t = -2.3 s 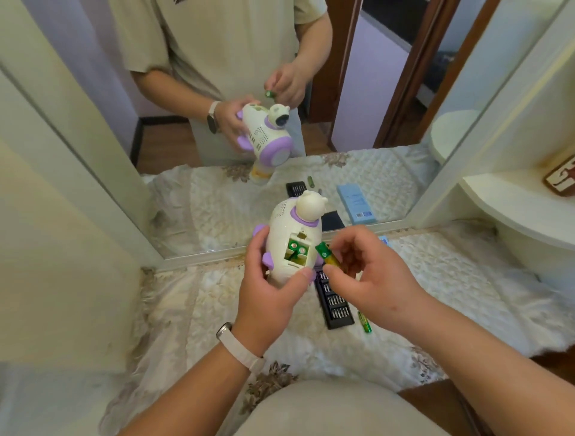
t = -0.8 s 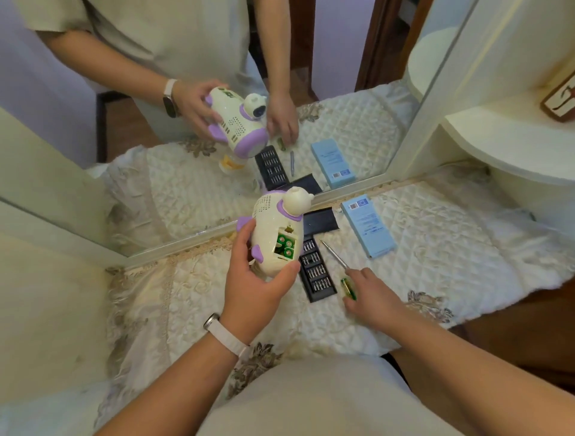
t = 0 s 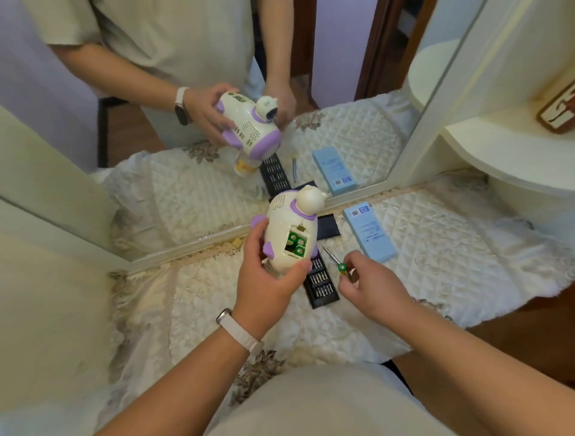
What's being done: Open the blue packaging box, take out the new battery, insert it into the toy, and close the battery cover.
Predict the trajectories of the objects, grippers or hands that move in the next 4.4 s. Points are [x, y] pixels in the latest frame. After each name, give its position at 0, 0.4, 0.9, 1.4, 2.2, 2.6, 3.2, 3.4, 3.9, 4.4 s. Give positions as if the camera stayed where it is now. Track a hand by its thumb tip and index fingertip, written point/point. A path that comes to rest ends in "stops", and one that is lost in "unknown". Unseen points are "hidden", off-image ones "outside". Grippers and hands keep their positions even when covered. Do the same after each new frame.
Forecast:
white and purple bubble gun toy: [291, 227] [255, 237] [242, 243] [253, 244] [219, 245] [219, 252] [229, 259] [243, 258] [282, 246] [305, 246]
green AA battery: [344, 270] [292, 257] [251, 266] [258, 273] hidden hidden hidden hidden hidden hidden
white battery cover with purple fin: hidden hidden hidden hidden [282, 259] [281, 263] [288, 262] [307, 262] [339, 255] [339, 247]
left hand: [312, 262]/[276, 217] [282, 271]/[242, 225] [273, 278]/[231, 234] [282, 282]/[242, 239] [240, 266]/[204, 240] [237, 273]/[205, 249] [249, 287]/[212, 252] [266, 288]/[224, 250] [309, 281]/[254, 237] [345, 289]/[281, 239]
right hand: [339, 276]/[344, 270] [291, 259]/[288, 252] [261, 265]/[258, 254] [259, 273]/[256, 261] [287, 271]/[286, 254] [289, 267]/[281, 261] [277, 267]/[284, 265] [295, 265]/[305, 269] [320, 262]/[327, 247] [337, 252]/[343, 235]

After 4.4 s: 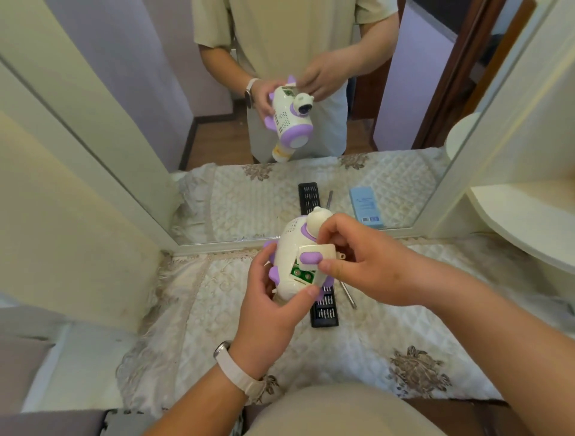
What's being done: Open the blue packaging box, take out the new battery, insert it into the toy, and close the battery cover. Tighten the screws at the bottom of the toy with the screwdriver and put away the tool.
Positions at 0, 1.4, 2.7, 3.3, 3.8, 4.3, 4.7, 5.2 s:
white and purple bubble gun toy: [296, 253] [306, 235] [319, 220] [319, 230] [307, 253] [269, 272] [265, 279] [258, 278]
white battery cover with purple fin: [315, 257] [325, 243] [328, 246] [330, 254] [318, 273] [288, 289] [283, 296] [284, 301]
left hand: [317, 293]/[282, 245] [339, 261]/[299, 219] [325, 230]/[300, 195] [330, 239]/[305, 209] [323, 258]/[295, 232] [285, 278]/[256, 256] [281, 287]/[255, 265] [275, 306]/[262, 292]
right hand: [314, 261]/[318, 247] [324, 232]/[318, 216] [336, 233]/[350, 184] [339, 242]/[345, 197] [324, 254]/[329, 220] [342, 292]/[340, 287] [347, 300]/[353, 299] [353, 303]/[357, 309]

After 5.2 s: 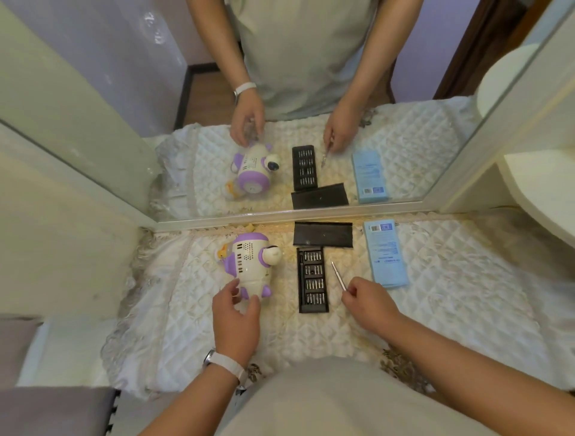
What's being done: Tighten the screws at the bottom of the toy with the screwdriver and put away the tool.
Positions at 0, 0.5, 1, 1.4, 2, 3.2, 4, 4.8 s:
silver precision screwdriver: [341, 279] [370, 266] [376, 238] [377, 235] [376, 229] [301, 291] [325, 269] [334, 253]
tiny metal screw: hidden hidden hidden hidden hidden [292, 240] [299, 232] [308, 227]
left hand: [254, 295]/[241, 280] [323, 252]/[323, 248] [323, 232]/[323, 232] [322, 231]/[324, 233] [336, 218]/[336, 223] [281, 242]/[283, 234] [297, 232]/[295, 222] [307, 231]/[303, 216]
right hand: [345, 291]/[349, 298] [369, 284]/[369, 284] [374, 270]/[375, 270] [374, 268]/[375, 268] [374, 263]/[373, 261] [326, 293]/[317, 281] [340, 279]/[328, 270] [337, 263]/[333, 264]

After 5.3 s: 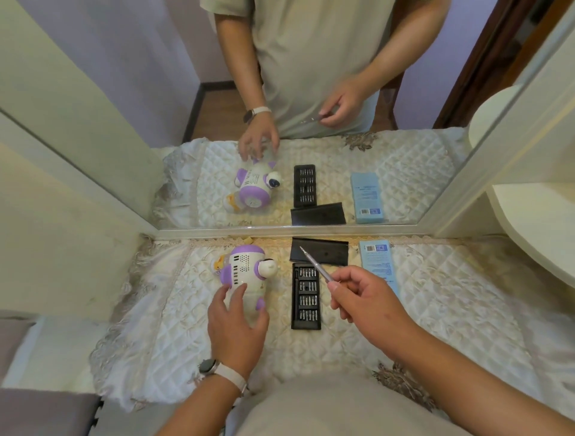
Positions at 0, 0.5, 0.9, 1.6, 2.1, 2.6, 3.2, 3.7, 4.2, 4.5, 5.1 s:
white and purple bubble gun toy: [246, 272] [248, 266] [245, 271] [162, 221] [93, 195] [68, 174] [83, 179] [89, 185] [94, 186] [100, 189] [62, 197]
white battery cover with purple fin: [261, 302] [264, 290] [248, 288] [121, 259] [21, 237] outside [21, 219] [31, 228] [35, 230] [42, 232] outside
silver precision screwdriver: [320, 269] [322, 269] [312, 272] [219, 253] [68, 223] [29, 199] [53, 197] [33, 206] [46, 205] [38, 207] outside
tiny metal screw: [301, 248] [302, 250] [288, 259] [145, 254] [3, 211] outside [10, 191] hidden hidden hidden hidden
left hand: [263, 304]/[244, 288] [270, 298]/[248, 269] [257, 293]/[238, 267] [149, 275]/[96, 205] [52, 253]/outside [25, 227]/outside [47, 221]/outside [54, 229]/[2, 161] [58, 233]/[9, 163] [64, 235]/[18, 166] [21, 246]/outside
right hand: [329, 284]/[325, 283] [333, 284]/[330, 286] [324, 284]/[321, 287] [230, 261]/[216, 266] [85, 242]/[65, 232] [35, 215]/[32, 203] [51, 210]/[57, 200] [38, 227]/[32, 211] [23, 209]/[67, 214] [35, 225]/[45, 213] outside

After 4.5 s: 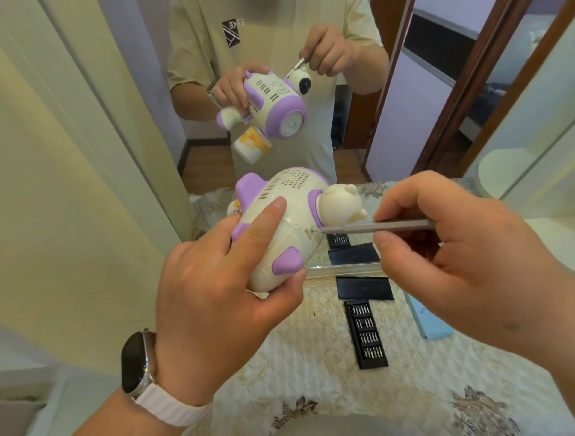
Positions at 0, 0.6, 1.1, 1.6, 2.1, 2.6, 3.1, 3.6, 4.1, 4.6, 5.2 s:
white and purple bubble gun toy: [286, 224] [262, 233] [258, 231] [254, 225] [258, 223] [258, 227] [266, 226] [265, 226] [256, 227] [259, 231] [258, 233]
white battery cover with purple fin: [288, 258] [268, 271] [261, 268] [256, 261] [261, 258] [259, 261] [266, 261] [267, 259] [257, 261] [258, 268] [257, 267]
silver precision screwdriver: [376, 227] [360, 237] [348, 232] [341, 226] [344, 219] [343, 224] [355, 225] [356, 224] [343, 222] [345, 233] [340, 234]
left hand: [299, 261]/[278, 201] [280, 270]/[252, 209] [276, 269]/[246, 206] [271, 264]/[241, 204] [274, 260]/[244, 203] [274, 264]/[245, 207] [282, 265]/[252, 202] [282, 264]/[252, 202] [273, 264]/[242, 205] [275, 269]/[244, 211] [270, 269]/[243, 212]
right hand: [379, 240]/[378, 232] [361, 253]/[360, 240] [352, 249]/[351, 231] [342, 245]/[343, 221] [341, 237]/[347, 215] [336, 220]/[349, 225] [354, 235]/[360, 225] [359, 236]/[354, 223] [339, 242]/[340, 210] [341, 233]/[354, 235] [331, 233]/[342, 232]

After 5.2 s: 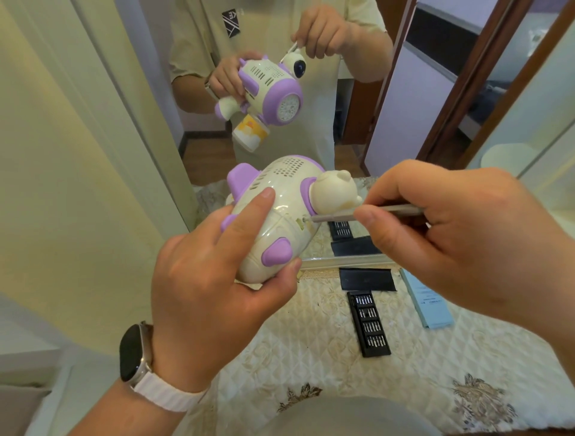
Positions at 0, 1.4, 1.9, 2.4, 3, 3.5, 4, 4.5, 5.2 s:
white and purple bubble gun toy: [279, 214] [279, 228] [278, 235] [281, 243] [295, 291] [289, 298] [284, 288] [290, 290] [290, 290]
white battery cover with purple fin: [279, 248] [280, 259] [279, 263] [282, 268] [292, 309] [297, 324] [302, 307] [314, 305] [314, 305]
silver precision screwdriver: [367, 213] [361, 221] [354, 229] [350, 240] [376, 285] [412, 301] [399, 284] [381, 304] [378, 325]
left hand: [291, 251]/[264, 193] [292, 262]/[267, 207] [293, 268]/[269, 213] [292, 272]/[273, 224] [304, 317]/[287, 281] [296, 339]/[282, 306] [304, 326]/[277, 297] [357, 314]/[364, 310] [374, 327]/[384, 329]
right hand: [360, 210]/[366, 212] [364, 248]/[357, 217] [354, 243]/[355, 233] [356, 243]/[366, 250] [389, 290]/[382, 302] [413, 308]/[409, 313] [400, 291]/[399, 296] [383, 309]/[383, 319] [377, 302]/[375, 303]

